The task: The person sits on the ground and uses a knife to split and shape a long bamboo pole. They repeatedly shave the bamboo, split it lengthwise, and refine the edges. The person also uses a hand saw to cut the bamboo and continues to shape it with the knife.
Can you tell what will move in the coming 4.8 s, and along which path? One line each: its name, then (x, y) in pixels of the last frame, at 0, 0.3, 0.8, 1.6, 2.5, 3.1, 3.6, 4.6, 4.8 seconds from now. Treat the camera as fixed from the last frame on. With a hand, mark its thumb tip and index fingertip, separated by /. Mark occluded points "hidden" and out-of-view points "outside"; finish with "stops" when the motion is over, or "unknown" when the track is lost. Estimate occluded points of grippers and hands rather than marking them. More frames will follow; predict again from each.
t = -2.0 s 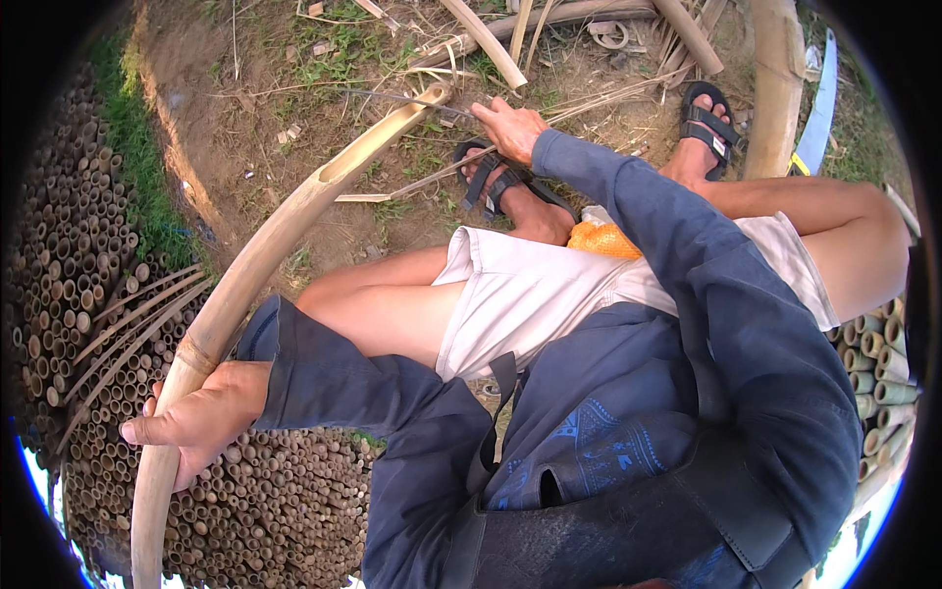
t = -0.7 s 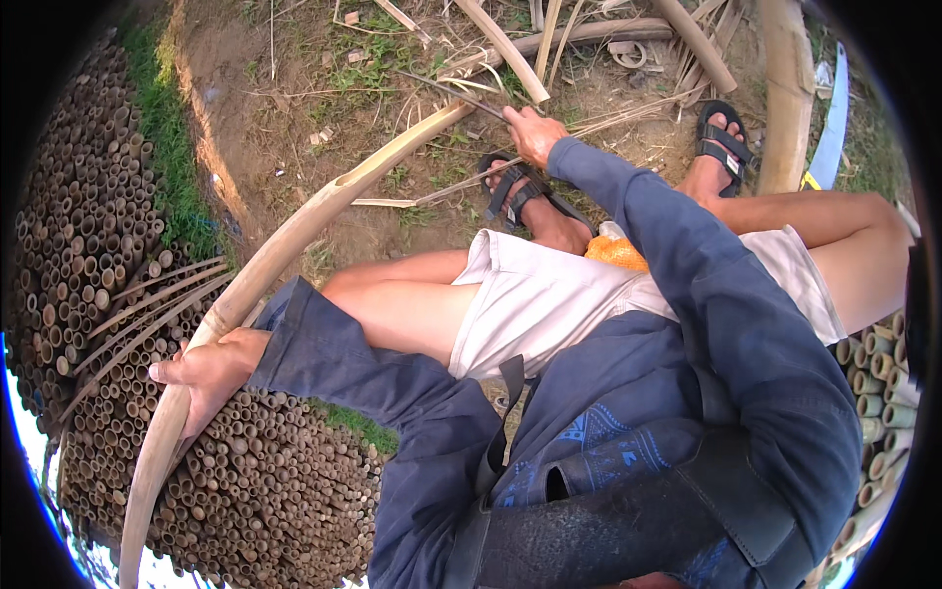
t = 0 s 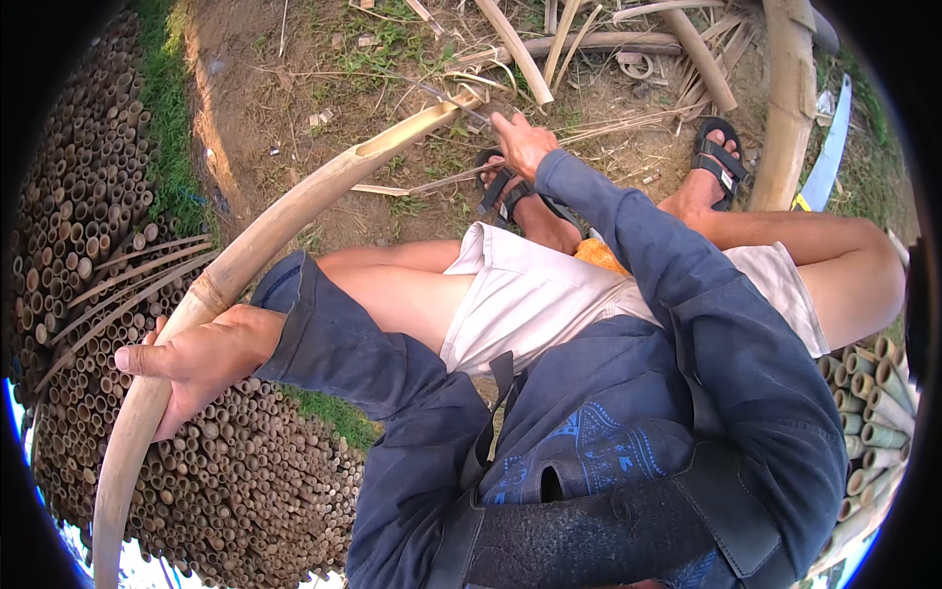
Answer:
long notched bamboo pole: (233, 268) (238, 264) (258, 275) (266, 270) (257, 295) (261, 289) (251, 280) stops
machete knife with wooden handle: (471, 112) (410, 146) (397, 143) (486, 99) (431, 137) (418, 156) (472, 106) (421, 140) (425, 135)
left hand: (117, 354)/(133, 428) (115, 358)/(125, 419) (121, 432)/(143, 404) (126, 425)/(152, 407) (128, 400)/(145, 406) (124, 398)/(139, 414) (121, 387)/(134, 399) (120, 379)/(138, 394) (118, 376)/(138, 393)
right hand: (501, 142)/(496, 127) (486, 165)/(478, 149) (478, 165)/(467, 148) (519, 128)/(516, 114) (471, 164)/(465, 147) (481, 160)/(474, 145) (502, 134)/(499, 119) (476, 159)/(468, 139) (479, 156)/(469, 138)

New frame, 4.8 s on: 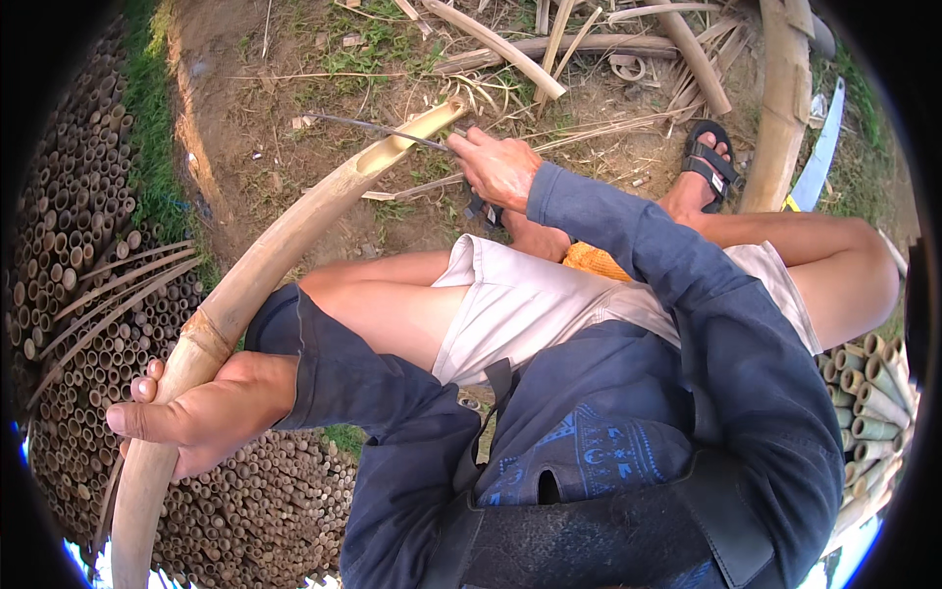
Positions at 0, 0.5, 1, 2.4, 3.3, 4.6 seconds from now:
machete knife with wooden handle: (412, 138) (439, 125) (464, 110) (441, 125) (451, 118) (453, 111)
left hand: (109, 412)/(130, 424) (106, 405)/(121, 422) (104, 396)/(115, 412) (107, 392)/(116, 401) (119, 444)/(136, 421) (110, 438)/(140, 410)
right hand: (468, 160)/(457, 141) (483, 152)/(474, 132) (495, 141)/(487, 125) (481, 161)/(472, 142) (491, 151)/(483, 134) (495, 137)/(483, 121)

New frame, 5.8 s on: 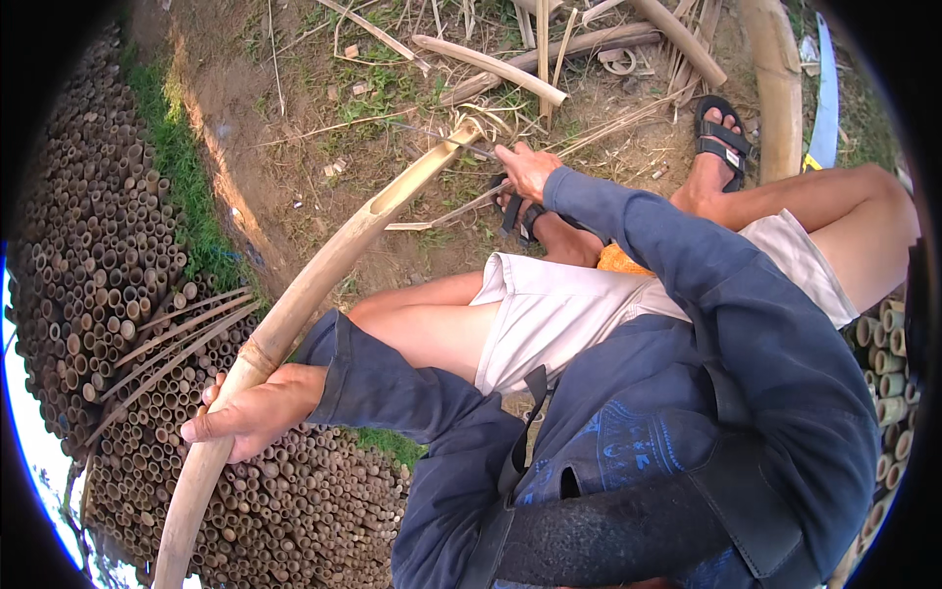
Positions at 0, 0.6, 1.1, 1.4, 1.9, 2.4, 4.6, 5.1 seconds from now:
long notched bamboo pole: (280, 327) (245, 319) (187, 289) (169, 244) (405, 127) (425, 147) hidden hidden
machete knife with wooden handle: (474, 149) (509, 127) (546, 132) (575, 151) (699, 258) (699, 258) (535, 111) hidden
left hand: (181, 433)/(190, 422) (165, 377)/(180, 392) (101, 352)/(106, 364) (65, 286)/(78, 281) (228, 90)/(238, 96) (264, 97)/(281, 99) unknown
right hand: (509, 173)/(500, 157) (542, 145)/(539, 130) (550, 114)/(550, 87) (560, 171)/(541, 118) (756, 239)/(696, 230) (734, 298)/(689, 275) (547, 122)/(556, 118) unknown

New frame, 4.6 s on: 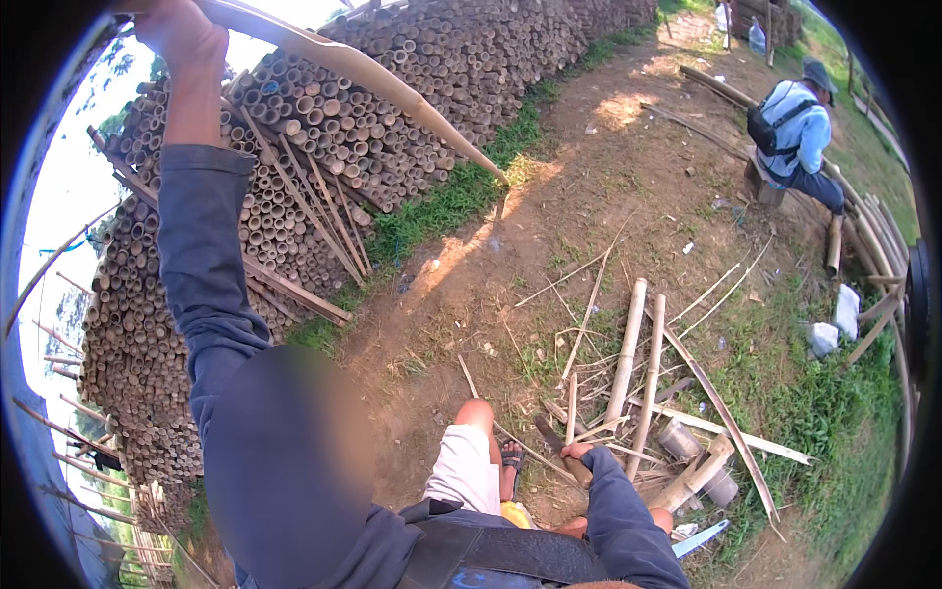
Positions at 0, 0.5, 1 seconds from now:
machete knife with wooden handle: (559, 446) (469, 22) hidden
right hand: (557, 453)/(560, 454) (529, 173)/(521, 114) unknown

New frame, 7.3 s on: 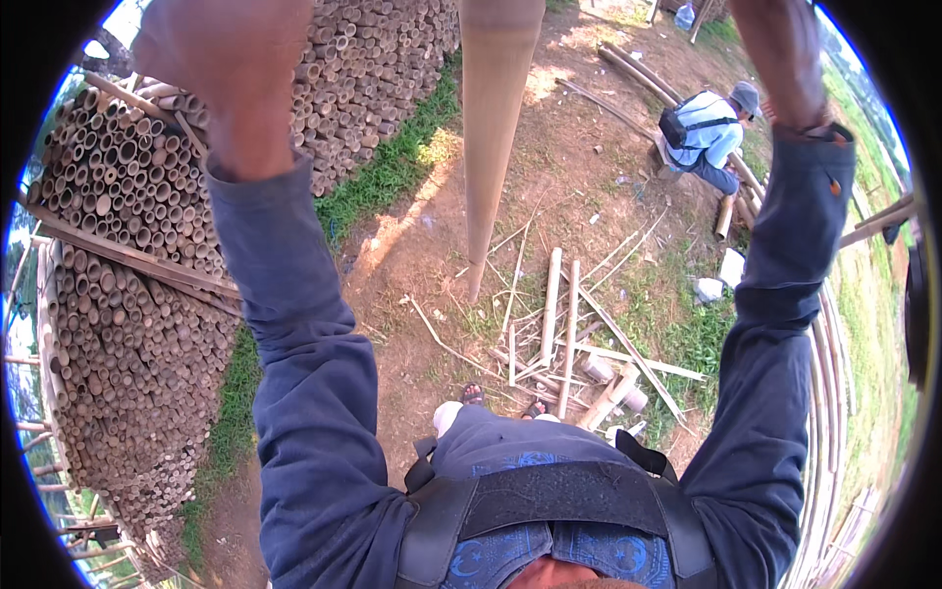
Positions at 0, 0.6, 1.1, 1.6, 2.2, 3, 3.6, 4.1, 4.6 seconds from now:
long notched bamboo pole: (493, 103) (430, 135) (447, 183) (334, 243) (338, 214) (424, 147) (435, 168) (437, 207) (417, 189)
machete knife with wooden handle: hidden (489, 92) (379, 177) (274, 153) (196, 143) (348, 93) (353, 96) (343, 129) (329, 119)
short thick bamboo section: (552, 305) (552, 305) (552, 305) (548, 308) (556, 294) (671, 203) (726, 44) (530, 145) (807, 42)
left hand: outside (329, 50)/(325, 53) (346, 143)/(361, 137) (163, 153)/(100, 131) (180, 237)/(151, 199) (326, 138)/(297, 121) (323, 143)/(295, 134) (303, 187)/(283, 170) (296, 182)/(274, 162)

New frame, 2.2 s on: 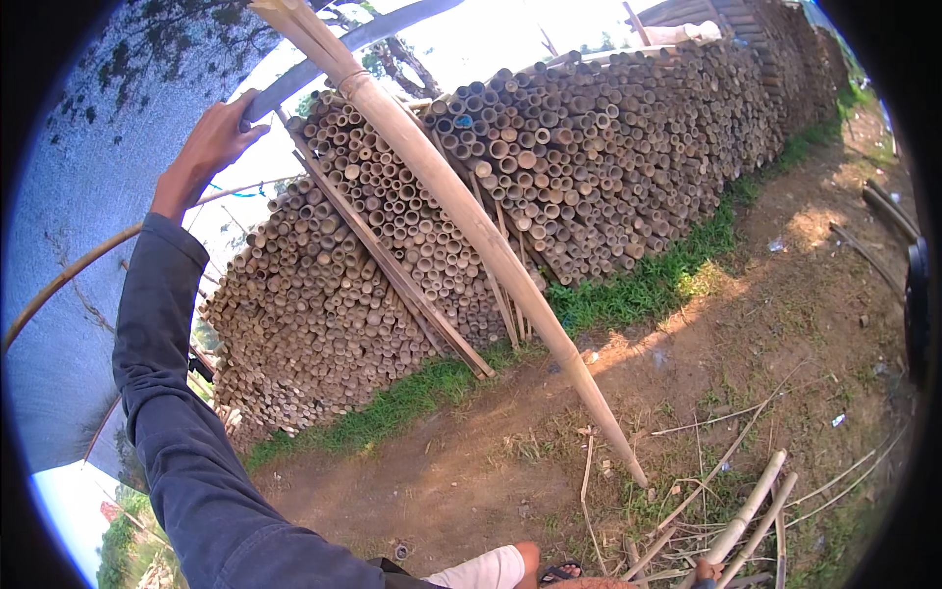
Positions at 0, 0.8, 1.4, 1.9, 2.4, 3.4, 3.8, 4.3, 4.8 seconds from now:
long notched bamboo pole: (464, 214) (461, 68) (440, 71) (417, 108) (422, 101) (420, 111) (421, 144) (435, 134) (407, 165)
machete knife with wooden handle: (302, 74) (404, 36) (390, 30) (371, 53) (378, 53) (380, 58) (374, 81) (391, 70) (367, 94)
short thick bamboo section: (748, 511) hidden hidden outside hidden hidden outside hidden outside
left hand: (266, 126)/(261, 96) (383, 74)/(372, 65) (366, 71)/(360, 71) (339, 104)/(341, 96) (349, 107)/(349, 96) (346, 117)/(351, 106) (340, 143)/(349, 131) (366, 120)/(369, 105) (338, 151)/(346, 142)

